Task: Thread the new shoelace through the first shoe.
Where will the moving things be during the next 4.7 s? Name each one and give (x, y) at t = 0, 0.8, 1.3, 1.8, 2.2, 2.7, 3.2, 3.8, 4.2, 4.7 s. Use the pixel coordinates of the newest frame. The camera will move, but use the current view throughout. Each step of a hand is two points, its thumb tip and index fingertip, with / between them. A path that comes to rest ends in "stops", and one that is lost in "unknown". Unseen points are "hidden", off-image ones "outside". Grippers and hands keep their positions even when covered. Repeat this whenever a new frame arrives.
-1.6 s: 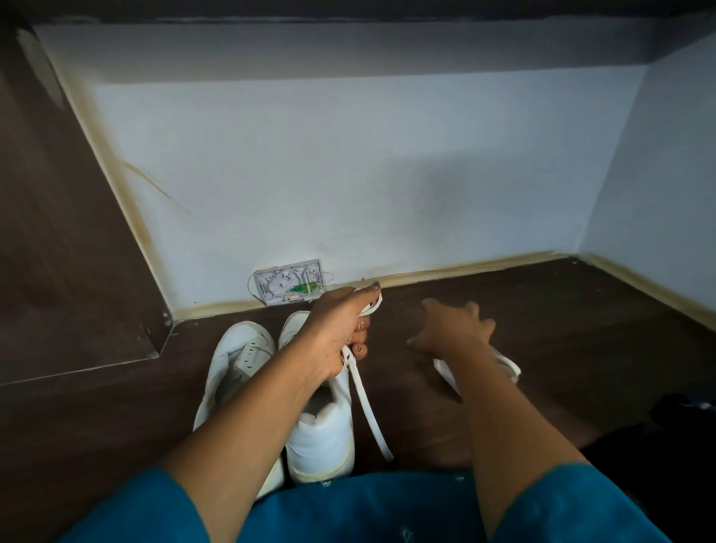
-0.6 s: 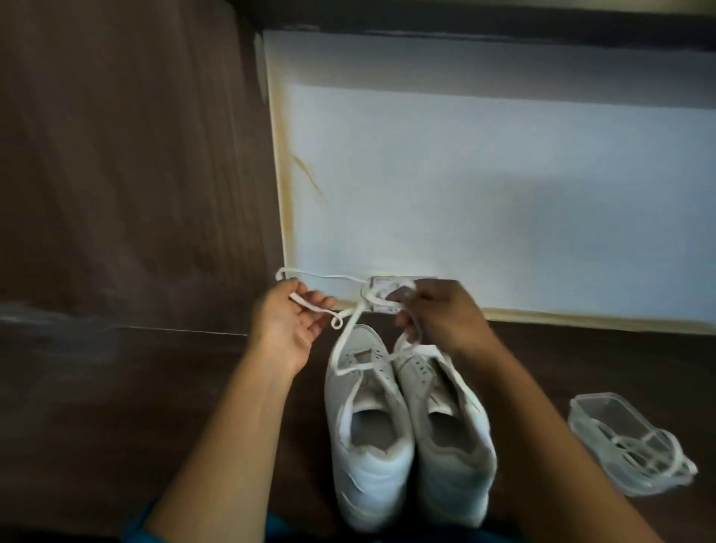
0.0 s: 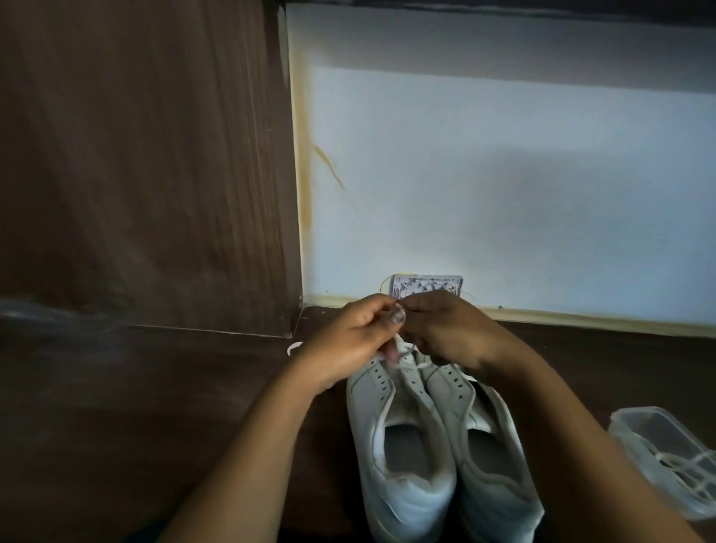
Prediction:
white flat shoelace: (399, 336) (354, 330) (308, 346) (314, 367) (320, 369) (318, 368) (321, 366) (405, 341) (388, 329) (376, 326)
white sneaker: (401, 442) (401, 442) (399, 427) (402, 433) (403, 431) (400, 433) (400, 436) (400, 432) (391, 429) (391, 429)
left hand: (402, 317)/(414, 318) (346, 306)/(354, 312) (371, 342)/(370, 353) (391, 347)/(391, 352) (397, 354)/(398, 363) (401, 358)/(396, 359) (395, 359)/(407, 351) (393, 349)/(406, 341) (370, 322)/(382, 316) (366, 318)/(368, 315)
right hand: (389, 314)/(397, 341) (425, 317)/(420, 326) (395, 370)/(417, 367) (422, 358)/(412, 356) (419, 353)/(410, 354) (436, 323)/(438, 331) (410, 345)/(399, 335) (407, 310)/(411, 320) (407, 336)/(401, 340) (393, 327)/(384, 332)

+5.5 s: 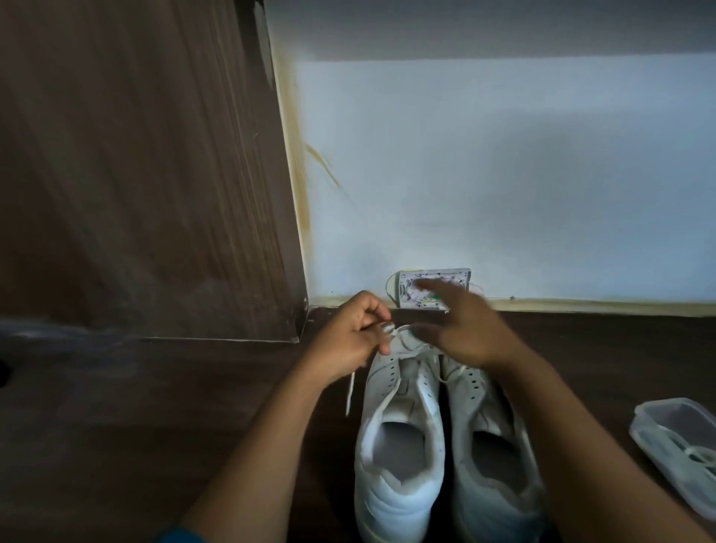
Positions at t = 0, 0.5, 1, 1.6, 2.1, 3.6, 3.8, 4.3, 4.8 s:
white flat shoelace: (394, 334) (398, 336) (412, 355) (396, 353) (393, 359) (392, 343) (411, 361) (429, 359) (430, 358)
left hand: (383, 324)/(387, 322) (388, 328)/(388, 323) (397, 368)/(398, 369) (379, 369)/(393, 358) (380, 371)/(390, 362) (375, 297)/(383, 299) (366, 283)/(376, 281) (382, 361)/(388, 354) (363, 345)/(366, 325)
right hand: (412, 327)/(407, 294) (391, 340)/(378, 341) (416, 345)/(408, 347) (408, 353)/(406, 350) (404, 356)/(399, 347) (431, 340)/(425, 335) (429, 369)/(451, 375) (468, 334)/(464, 333) (469, 327)/(477, 313)

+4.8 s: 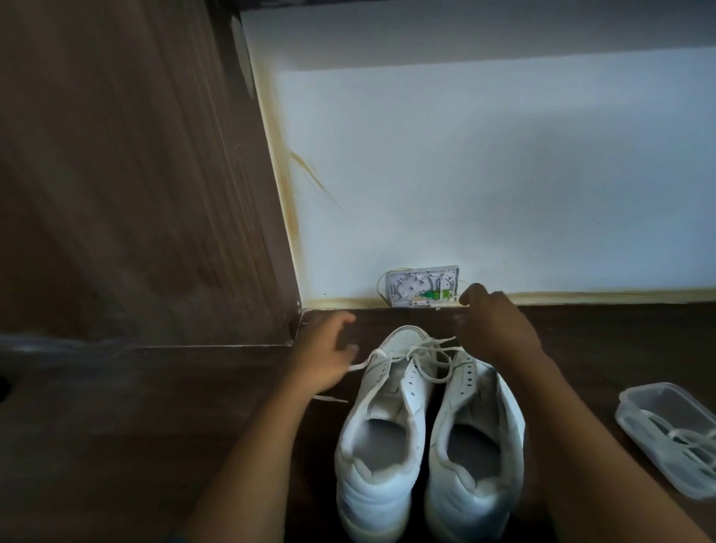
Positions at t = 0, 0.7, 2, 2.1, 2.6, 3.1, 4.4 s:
white flat shoelace: (420, 355) (412, 355) (398, 355) (399, 354) (405, 318) (465, 94) (442, 408)
left hand: (353, 344)/(356, 325) (355, 334)/(356, 309) (366, 351)/(369, 357) (366, 350)/(367, 353) (382, 274)/(390, 286) outside (404, 278)/(433, 259)
right hand: (455, 322)/(464, 309) (482, 319)/(494, 302) (431, 343)/(431, 347) (429, 347)/(435, 354) (428, 279)/(439, 294) outside (454, 258)/(460, 245)

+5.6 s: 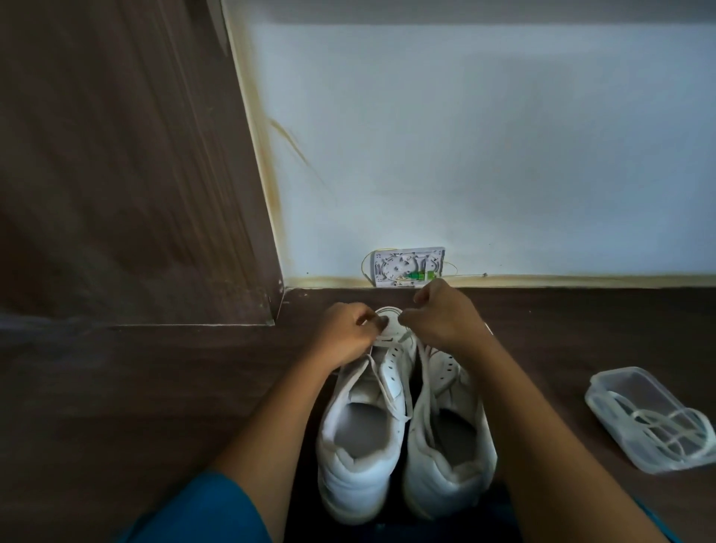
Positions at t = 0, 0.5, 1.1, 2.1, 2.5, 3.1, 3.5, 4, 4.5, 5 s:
white flat shoelace: (389, 375) (436, 306) (550, 4) (395, 380) (401, 317) (506, 106) (562, 66) (460, 375) (434, 375) (420, 372)
white sneaker: (364, 416) (364, 416) (364, 416) (364, 416) (364, 416) (364, 416) (364, 416) (364, 416) (373, 448) hidden
left hand: (384, 316)/(382, 325) (422, 125)/(435, 114) unknown
right hand: (408, 311)/(414, 302) (471, 164)/(469, 134) unknown

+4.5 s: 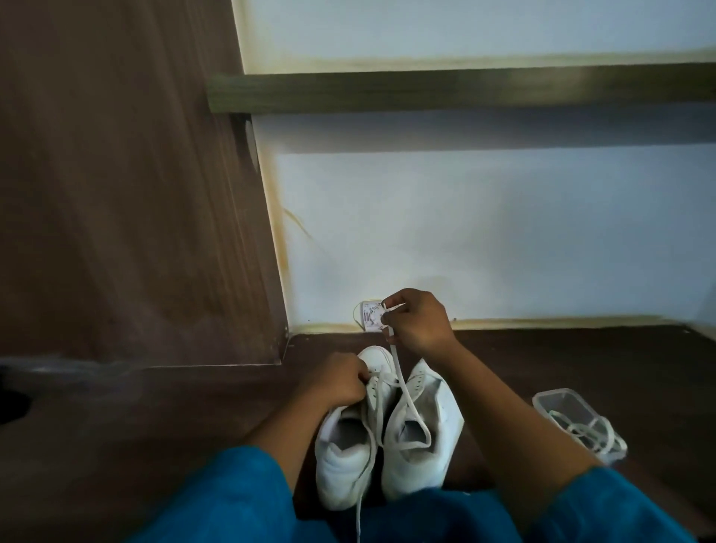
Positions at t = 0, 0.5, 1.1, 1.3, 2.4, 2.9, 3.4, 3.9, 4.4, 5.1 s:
white flat shoelace: (403, 392) (389, 387) (401, 246) (403, 220) (406, 268) (377, 350) (369, 365) (372, 367) (377, 368) (388, 223)
white sneaker: (352, 431) (366, 456) (366, 456) (366, 456) (366, 456) (348, 438) (351, 428) (349, 427) (350, 426) (353, 436)
left hand: (353, 384)/(367, 382) (353, 331)/(361, 343) (400, 85)/(414, 108) (420, 27)/(434, 45) (398, 232)/(401, 231) (366, 374)/(380, 362) (348, 367)/(359, 369) (350, 367)/(361, 367) (365, 369)/(375, 365) (387, 286)/(396, 306)
right hand: (390, 320)/(383, 313) (396, 306)/(390, 291) (428, 102)/(423, 83) (450, 24)/outside (421, 116)/(405, 126) (385, 218)/(375, 222) (375, 259)/(367, 264) (373, 265)/(366, 271) (380, 264)/(374, 270) outside

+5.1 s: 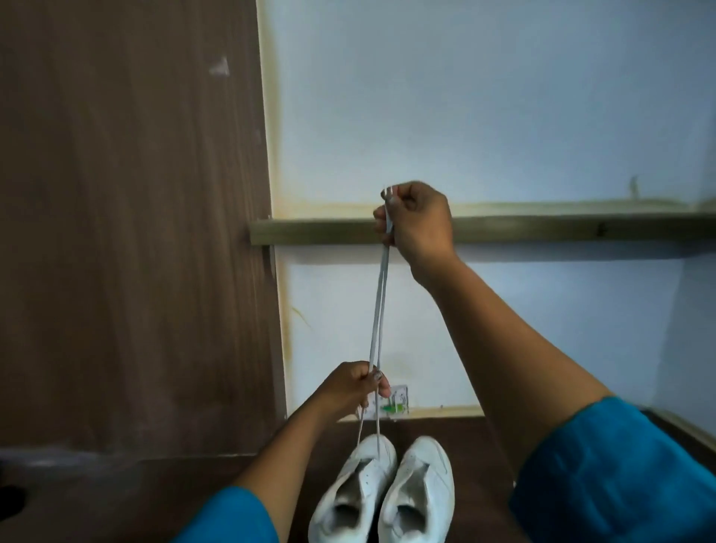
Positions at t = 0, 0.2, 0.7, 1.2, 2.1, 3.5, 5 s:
white flat shoelace: (377, 325) (374, 312) (376, 315) (374, 371) (343, 421) (343, 457) (316, 472)
white sneaker: (352, 495) (352, 495) (352, 495) (356, 522) (357, 515) stops
left hand: (378, 372)/(384, 388) (371, 334)/(382, 350) (376, 324)/(368, 314) (363, 512)/(354, 499) (351, 368)/(361, 387) (291, 420)/(292, 427) (328, 429)/(333, 402)
right hand: (390, 193)/(385, 200) (387, 207)/(373, 205) (386, 210)/(369, 218) (384, 280)/(367, 280) (378, 341)/(364, 343) (378, 393)/(381, 399) (322, 467)/(325, 471)

